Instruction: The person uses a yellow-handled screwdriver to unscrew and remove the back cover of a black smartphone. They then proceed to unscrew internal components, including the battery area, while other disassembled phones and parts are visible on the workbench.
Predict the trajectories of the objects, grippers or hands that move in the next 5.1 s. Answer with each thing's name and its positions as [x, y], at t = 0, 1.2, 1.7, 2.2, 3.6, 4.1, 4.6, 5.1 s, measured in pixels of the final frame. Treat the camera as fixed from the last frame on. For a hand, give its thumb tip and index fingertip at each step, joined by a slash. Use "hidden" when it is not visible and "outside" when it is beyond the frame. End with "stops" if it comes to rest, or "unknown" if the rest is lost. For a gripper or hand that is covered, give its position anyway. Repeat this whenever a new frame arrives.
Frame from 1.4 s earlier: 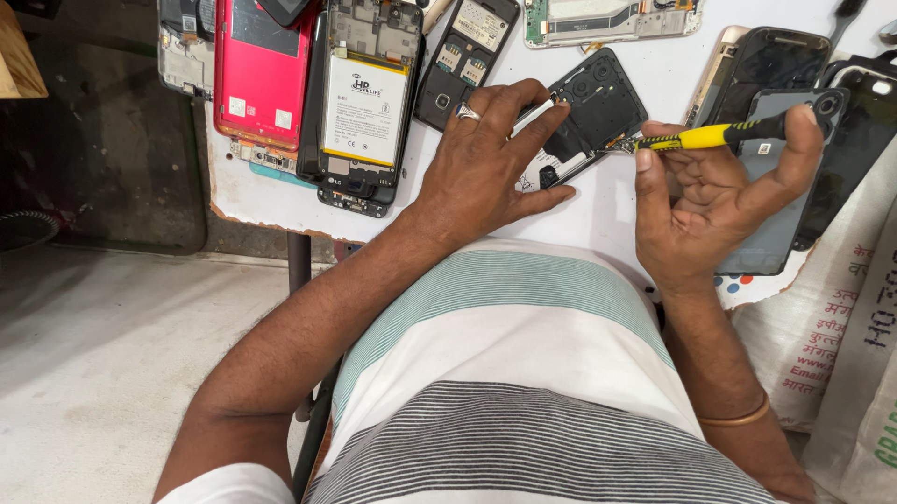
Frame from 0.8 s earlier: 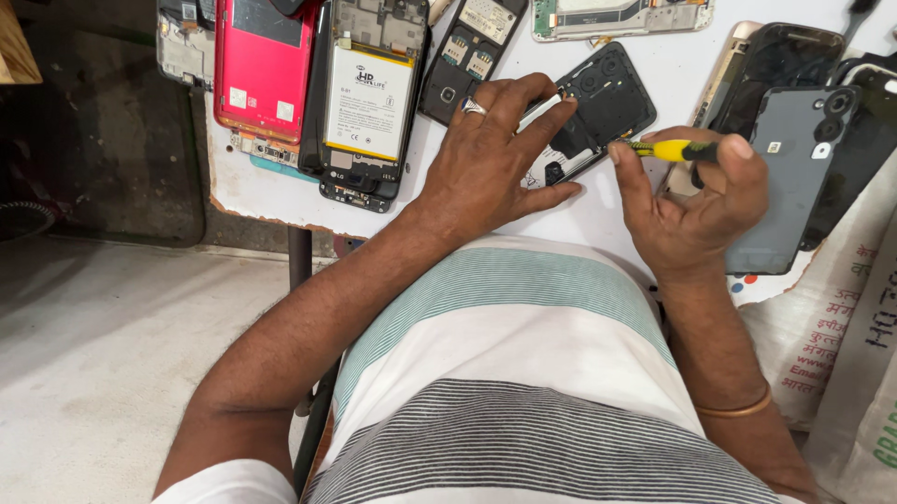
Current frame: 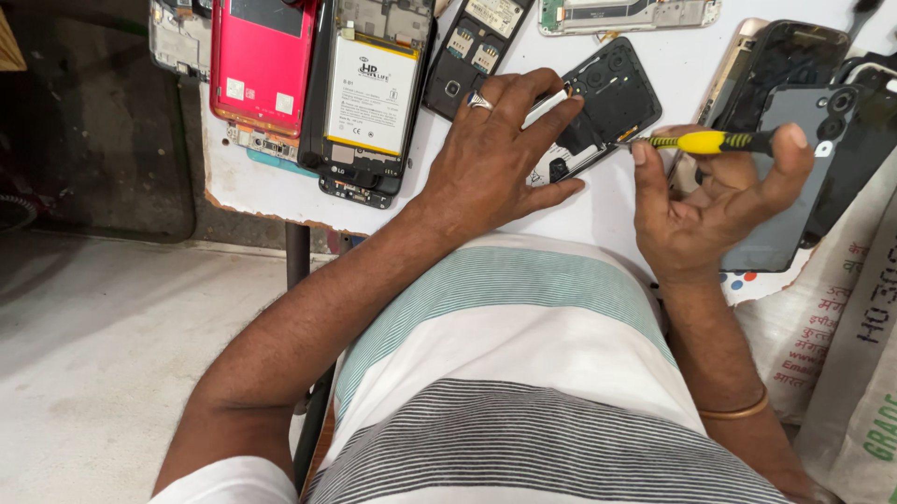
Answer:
yellow-handled screwdriver: [702, 141] [701, 143] [689, 156] [714, 158] [688, 171] [680, 176] [683, 184] [693, 175]
black smartphone with its back removed: [575, 122] [576, 124] [566, 143] [572, 140] stops
left hand: [572, 191]/[571, 104] [574, 189]/[572, 104] [562, 200]/[577, 126] stops
right hand: [645, 155]/[777, 139] [648, 171]/[792, 143] [645, 172]/[768, 137] [670, 167]/[796, 147] [637, 172]/[754, 157] [628, 181]/[739, 171] [634, 182]/[745, 176] [638, 177]/[758, 167]

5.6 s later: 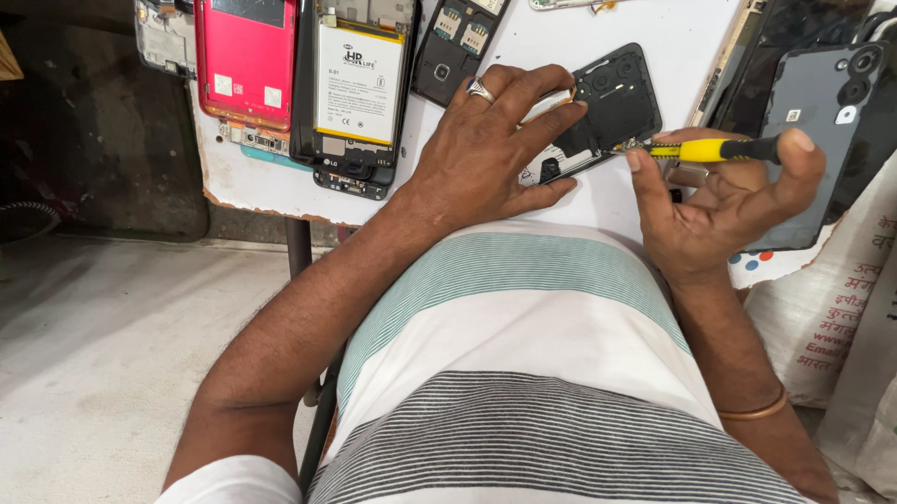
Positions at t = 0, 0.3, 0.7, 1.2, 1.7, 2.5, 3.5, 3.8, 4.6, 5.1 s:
yellow-handled screwdriver: [702, 150] [696, 150] [679, 165] [699, 145] [698, 151] [720, 138] [688, 164] [683, 160] [698, 140] [682, 158]
right hand: [640, 153]/[780, 131] [637, 157]/[772, 131] [641, 160]/[767, 142] [644, 161]/[771, 134] [640, 163]/[763, 138] [660, 158]/[813, 125] [633, 159]/[750, 158] [626, 164]/[748, 151] [638, 154]/[770, 127] [635, 158]/[748, 131]

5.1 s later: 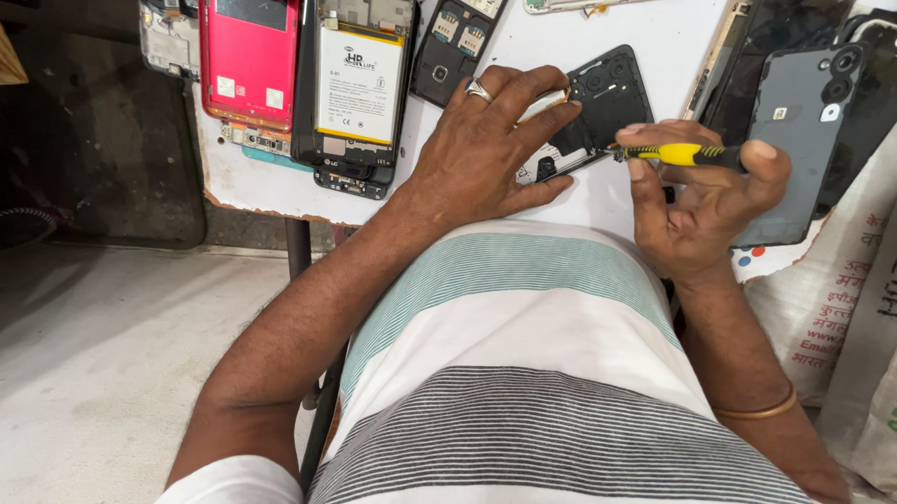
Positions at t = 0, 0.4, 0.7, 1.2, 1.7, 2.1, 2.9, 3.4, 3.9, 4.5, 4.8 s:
yellow-handled screwdriver: [678, 154] [687, 150] [684, 159] [686, 144] [684, 151] [724, 127] [711, 136] [681, 153] [674, 161] [689, 146] [677, 150]
right hand: [632, 156]/[743, 126] [631, 151]/[754, 131] [633, 156]/[751, 143] [630, 151]/[745, 127] [641, 158]/[752, 134] [669, 148]/[817, 115] [658, 151]/[792, 120] [625, 149]/[745, 137] [627, 161]/[725, 146] [635, 152]/[755, 126] [631, 158]/[737, 130]

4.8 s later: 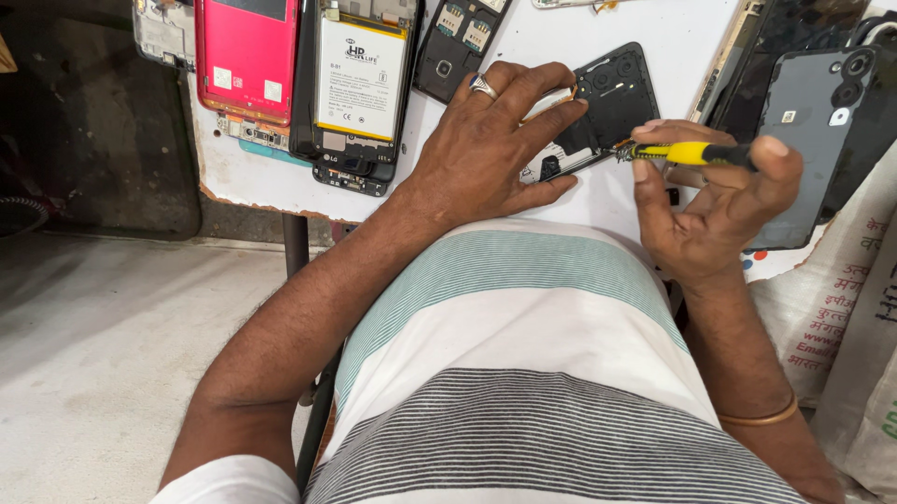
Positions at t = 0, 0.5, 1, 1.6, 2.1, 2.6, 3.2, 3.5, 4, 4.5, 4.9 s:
yellow-handled screwdriver: [687, 153] [689, 146] [699, 141] [687, 150] [683, 156] [691, 150] [692, 145] [689, 156] [693, 150] [690, 153] [729, 148]
right hand: [637, 159]/[750, 134] [637, 149]/[756, 124] [637, 150]/[767, 124] [630, 152]/[755, 133] [638, 159]/[745, 137] [635, 153]/[760, 126] [633, 151]/[759, 124] [645, 155]/[751, 138] [640, 157]/[759, 131] [638, 155]/[754, 137] [664, 157]/[806, 138]

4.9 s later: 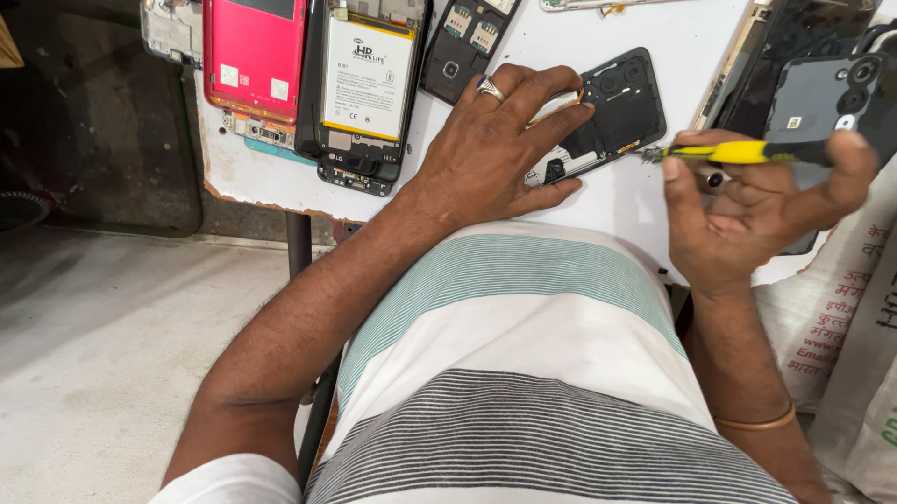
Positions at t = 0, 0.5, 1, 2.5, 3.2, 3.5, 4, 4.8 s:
yellow-handled screwdriver: [737, 153] [731, 143] [728, 140] [687, 158] [702, 150] [692, 152] [690, 147] [683, 158]
right hand: [671, 160]/[817, 144] [665, 159]/[818, 128] [665, 155]/[813, 124] [637, 157]/[753, 145] [645, 153]/[765, 132] [646, 154]/[761, 130] [643, 154]/[748, 123] [638, 158]/[737, 139]

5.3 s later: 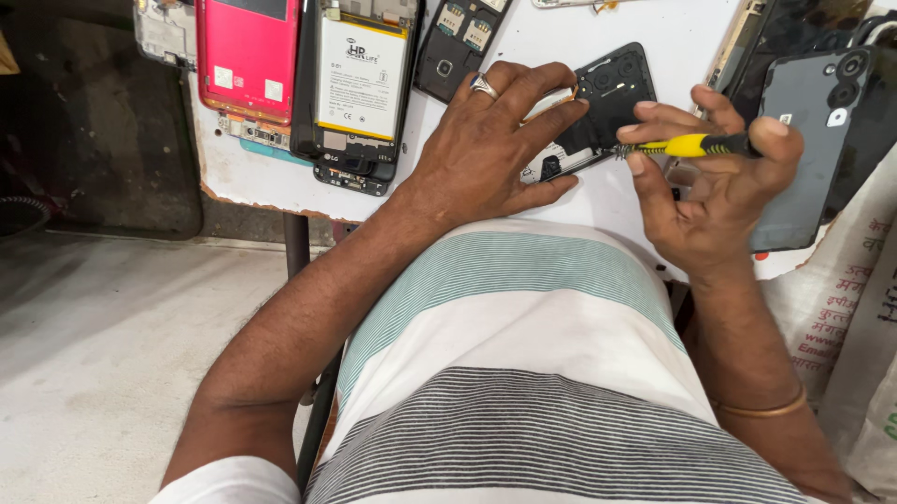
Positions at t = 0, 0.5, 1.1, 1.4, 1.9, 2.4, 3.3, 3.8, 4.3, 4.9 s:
yellow-handled screwdriver: [687, 146] [674, 150] [705, 122] [684, 140] [692, 135] [692, 145] [728, 101] hidden hidden hidden
black smartphone with its back removed: [572, 122] [574, 123] [575, 123] [574, 124] [574, 123] [573, 122] [591, 80] [632, 66] [612, 55] [606, 59]
left hand: [568, 182]/[577, 104] [568, 184]/[579, 105] [569, 183]/[577, 107] [571, 183]/[578, 106] [571, 184]/[579, 107] [572, 185]/[579, 106] [625, 146]/outside [604, 95]/outside [570, 74]/outside [576, 72]/outside
right hand: [631, 156]/[741, 124] [634, 151]/[748, 111] [672, 139]/[800, 98] [643, 149]/[758, 123] [653, 145]/[757, 124] [640, 154]/[751, 140] [684, 160]/[740, 114] [635, 153]/[618, 142] [635, 137]/[616, 129] [622, 142]/[613, 145]

